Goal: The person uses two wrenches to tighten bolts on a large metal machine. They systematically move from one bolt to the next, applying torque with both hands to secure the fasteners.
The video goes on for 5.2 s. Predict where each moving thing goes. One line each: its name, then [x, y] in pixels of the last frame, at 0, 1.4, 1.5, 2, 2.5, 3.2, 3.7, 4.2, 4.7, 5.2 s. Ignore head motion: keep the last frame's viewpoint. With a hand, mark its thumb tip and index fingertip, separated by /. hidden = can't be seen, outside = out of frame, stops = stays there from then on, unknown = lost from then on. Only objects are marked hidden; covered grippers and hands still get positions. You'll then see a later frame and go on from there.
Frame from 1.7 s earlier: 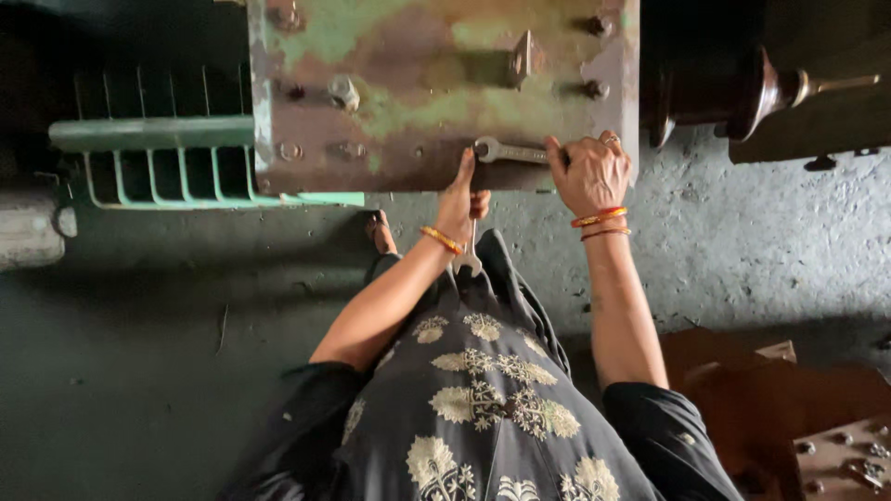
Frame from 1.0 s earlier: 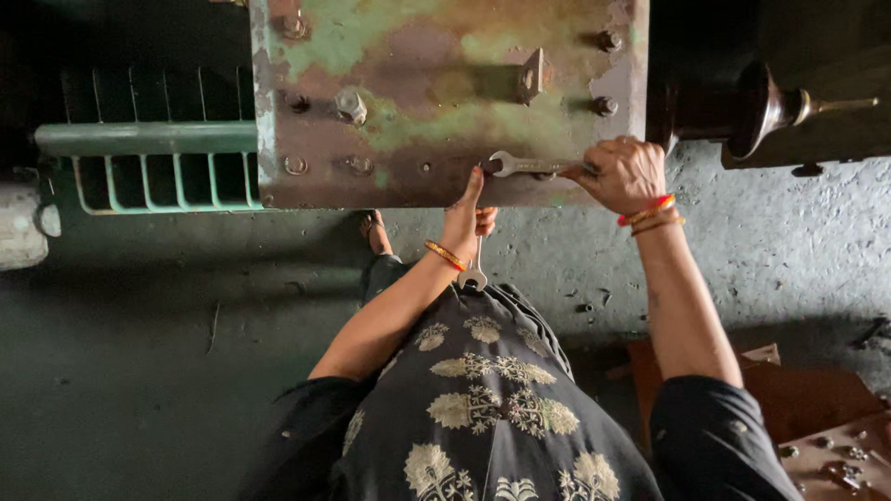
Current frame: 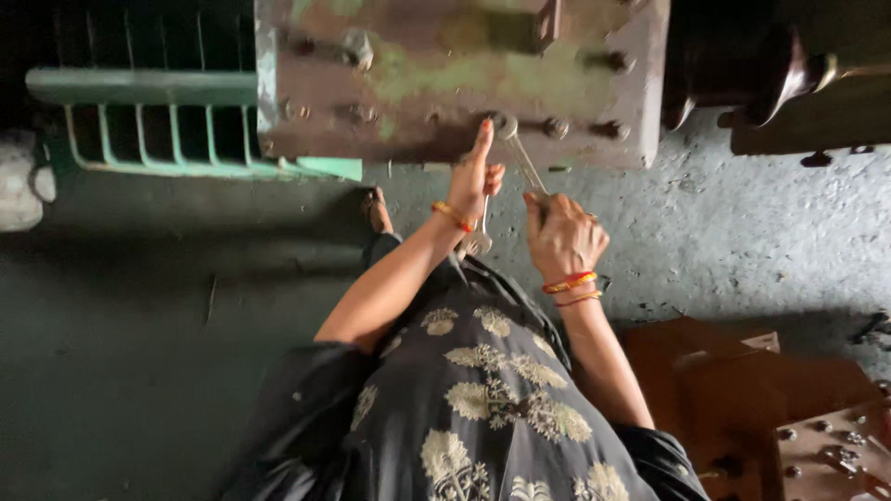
silver open-ended wrench: [532, 173] [530, 168] [557, 155] [554, 127] [537, 149] [553, 127] [546, 137] [565, 141] [549, 117] [548, 118]
left hand: [486, 128]/[496, 133] [479, 116]/[492, 140] [478, 126]/[491, 139] [485, 140]/[493, 162] [477, 120]/[489, 131] [484, 142]/[484, 168] [481, 124]/[489, 120] [482, 140]/[485, 172] [479, 143]/[496, 146] [480, 112]/[498, 124]
right hand: [536, 191]/[551, 209] [536, 181]/[550, 201] [567, 162]/[585, 183] [566, 118]/[594, 132] [552, 149]/[572, 175] [568, 126]/[604, 133] [560, 139]/[578, 151] [575, 136]/[598, 143] [559, 103]/[575, 107] [559, 103]/[580, 124]

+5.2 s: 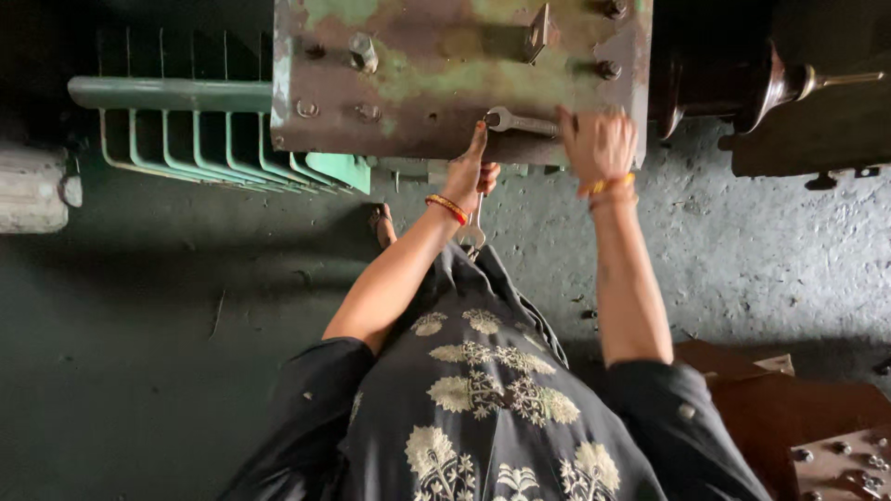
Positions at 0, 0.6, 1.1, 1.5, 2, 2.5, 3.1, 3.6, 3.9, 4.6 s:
silver open-ended wrench: [546, 128] [563, 144] [550, 133] [543, 114] [535, 168] [549, 208] [529, 212] [487, 255] [453, 259] [519, 223]
silver open-ended wrench: [477, 206] [481, 227] [480, 229] [474, 212] [481, 216] [478, 240] [472, 261] [458, 292] [461, 282] [460, 263]
rusty hex nut: [493, 120] [504, 147] [495, 150] [490, 126] [494, 132] [494, 168] [489, 176] [473, 197] [470, 201] [478, 166]
left hand: [481, 123]/[499, 136] [485, 156]/[493, 180] [480, 155]/[492, 176] [473, 129]/[489, 151] [481, 138]/[491, 149] [481, 175]/[486, 209] [471, 203]/[487, 237] [431, 239]/[464, 259] [407, 231]/[456, 260] [440, 206]/[471, 227]
right hand: [555, 113]/[576, 134] [565, 150]/[595, 148] [547, 139]/[582, 129] [554, 98]/[580, 110] [531, 183]/[554, 206] [557, 220]/[565, 241] [534, 228]/[557, 257] [492, 260]/[497, 296] [446, 261]/[432, 296] [527, 219]/[553, 256]

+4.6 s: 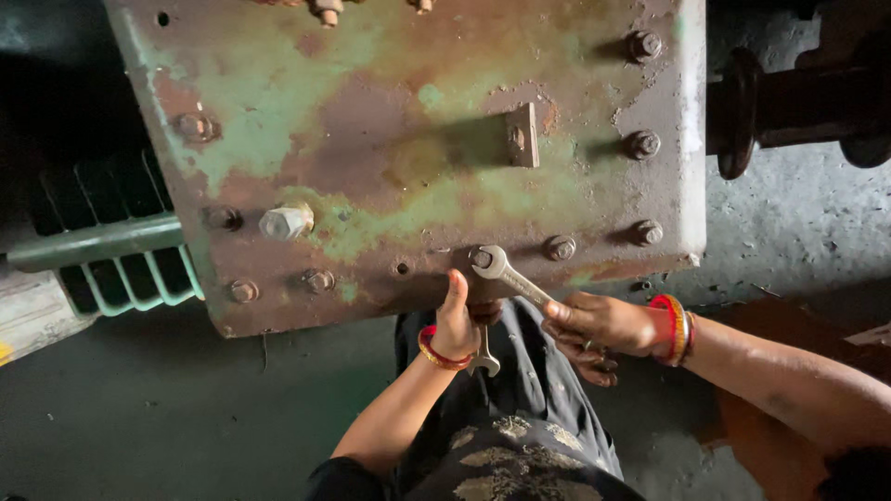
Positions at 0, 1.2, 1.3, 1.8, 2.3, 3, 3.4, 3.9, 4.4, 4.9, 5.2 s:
silver open-ended wrench: [544, 302] [740, 299] [805, 393] [611, 287] [683, 226] [648, 155] [618, 123] [623, 173] [572, 246] [514, 136] [579, 110]
silver open-ended wrench: [483, 334] [465, 307] [468, 305] [483, 296] [533, 275] [551, 258] [567, 261] [575, 247] [571, 243] [567, 239] [566, 256]
rusty hex nut: [560, 248] [560, 248] [560, 248] [560, 248] [560, 248] [560, 248] [576, 193] [548, 169] stops
left hand: [449, 273]/[489, 283] [471, 275]/[472, 280] [477, 275]/[478, 279] [504, 263]/[516, 273] [519, 243]/[537, 247] [541, 213]/[546, 216] [558, 214]/[556, 208] [550, 202]/[550, 194] [551, 202]/[553, 190] [556, 205]/[559, 194] [556, 230]/[547, 210]
right hand: [553, 301]/[590, 338] [666, 371]/[655, 354] [701, 369]/[690, 350] [616, 326]/[611, 328] [646, 258]/[647, 240] [665, 156]/[670, 143] [636, 115]/[633, 97] [651, 208]/[623, 156] [611, 336]/[562, 320] [435, 121]/[435, 109] [555, 38]/[573, 21]

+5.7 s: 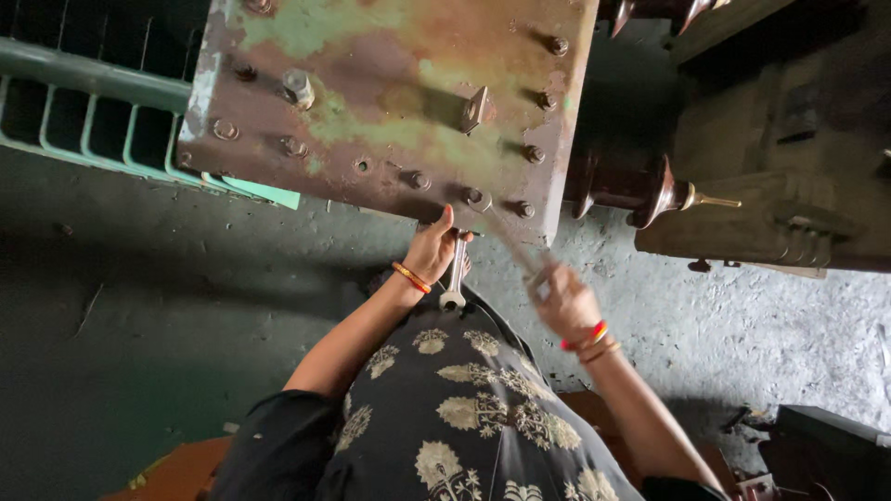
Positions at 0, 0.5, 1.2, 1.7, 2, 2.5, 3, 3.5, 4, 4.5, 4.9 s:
silver open-ended wrench: [517, 249] [439, 165] [520, 229] [464, 198] [451, 149] [514, 174] [456, 244] [551, 201] [496, 164] [502, 165] [472, 246]
silver open-ended wrench: [457, 263] [457, 263] [452, 267] [455, 267] [459, 268] [451, 267] [462, 266] [474, 265] [458, 261] stops
left hand: [444, 211]/[458, 225] [421, 205]/[452, 206] [428, 203]/[451, 209] [423, 203]/[455, 213] [437, 203]/[456, 211] [452, 205]/[461, 203] [442, 206]/[464, 227] [448, 199]/[468, 207] [443, 205]/[444, 203] [440, 205]/[441, 217] [443, 196]/[456, 216]
right hand: [516, 280]/[531, 269] [378, 135]/[367, 125] [516, 252]/[542, 234] [383, 225]/[348, 221] [402, 110]/[420, 98] [542, 117]/[554, 133] [443, 243]/[432, 250] [560, 202]/[561, 218] [501, 160]/[523, 162] [503, 159]/[509, 153] [466, 263]/[455, 262]

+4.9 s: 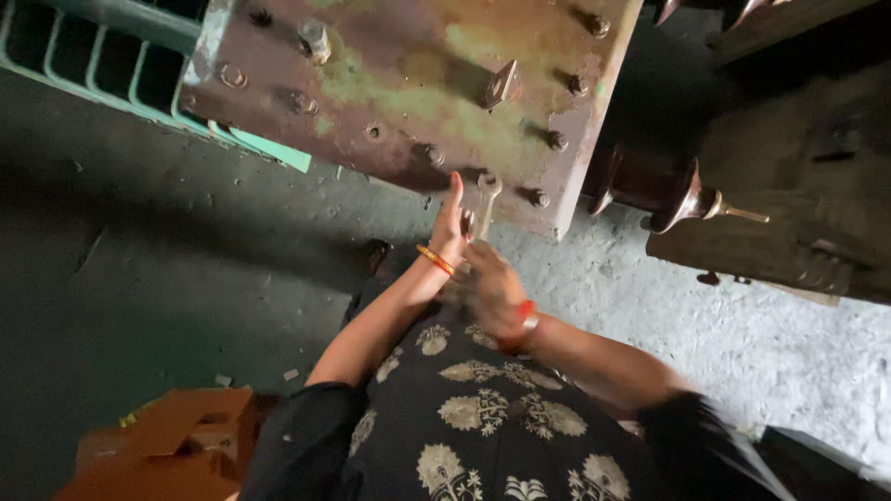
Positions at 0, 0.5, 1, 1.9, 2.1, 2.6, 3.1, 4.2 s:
silver open-ended wrench: [479, 231] [550, 198] [536, 148] [470, 223] [545, 199] [515, 148] [483, 156] [491, 204]
silver open-ended wrench: [463, 250] [468, 249] [468, 246] [468, 251] [468, 252] [462, 256] [449, 260] [446, 240]
rusty hex nut: [490, 180] [497, 176] [489, 176] [490, 185] [487, 182] [483, 181] [460, 185] [458, 158]
left hand: [455, 176]/[466, 198] [470, 207]/[473, 213] [473, 201]/[473, 199] [467, 225]/[472, 224] [470, 217]/[474, 214] [461, 186]/[462, 203] [448, 179]/[451, 187] [447, 161]/[454, 156]
right hand: [470, 248]/[459, 245] [567, 209]/[555, 215] [550, 137]/[553, 141] [457, 233]/[449, 234] [552, 204]/[542, 198] [510, 148]/[537, 136] [481, 162]/[497, 141] [492, 226]/[506, 237]

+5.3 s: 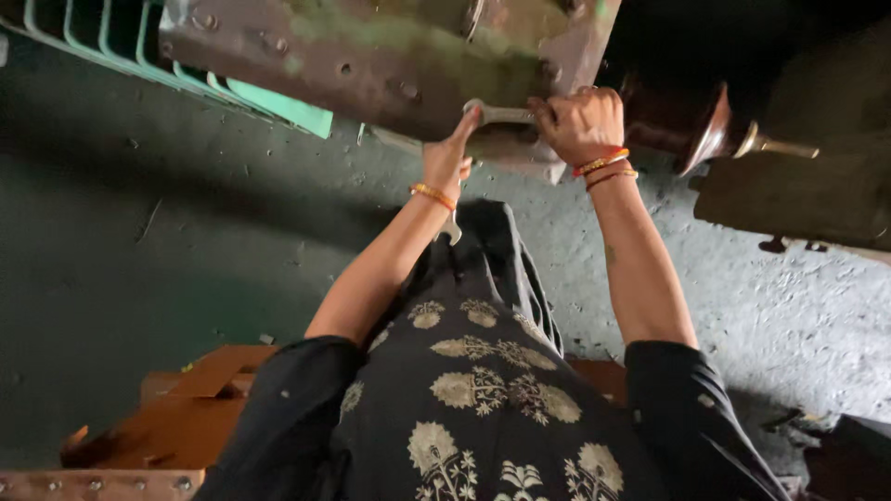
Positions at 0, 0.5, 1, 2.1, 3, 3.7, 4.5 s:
silver open-ended wrench: [525, 116] [542, 154] [537, 143] [545, 138] [514, 155] [541, 132] [529, 150]
silver open-ended wrench: [452, 212] [462, 213] hidden [460, 234] [461, 212] [464, 209] [468, 206]
rusty hex nut: [473, 110] [482, 126] [490, 143] [487, 142] [486, 115] [492, 147] [496, 104]
left hand: [474, 114]/[478, 127] [452, 129]/[463, 122] [491, 144]/[492, 147] [480, 163]/[487, 158] [484, 118]/[490, 116] [495, 152]/[491, 158] [500, 107]/[500, 99]
right hand: [532, 113]/[557, 125] [561, 158]/[565, 166] [554, 136]/[580, 147] [552, 134]/[590, 138] [526, 165]/[557, 174] [548, 128]/[579, 124] [529, 166]/[553, 180]

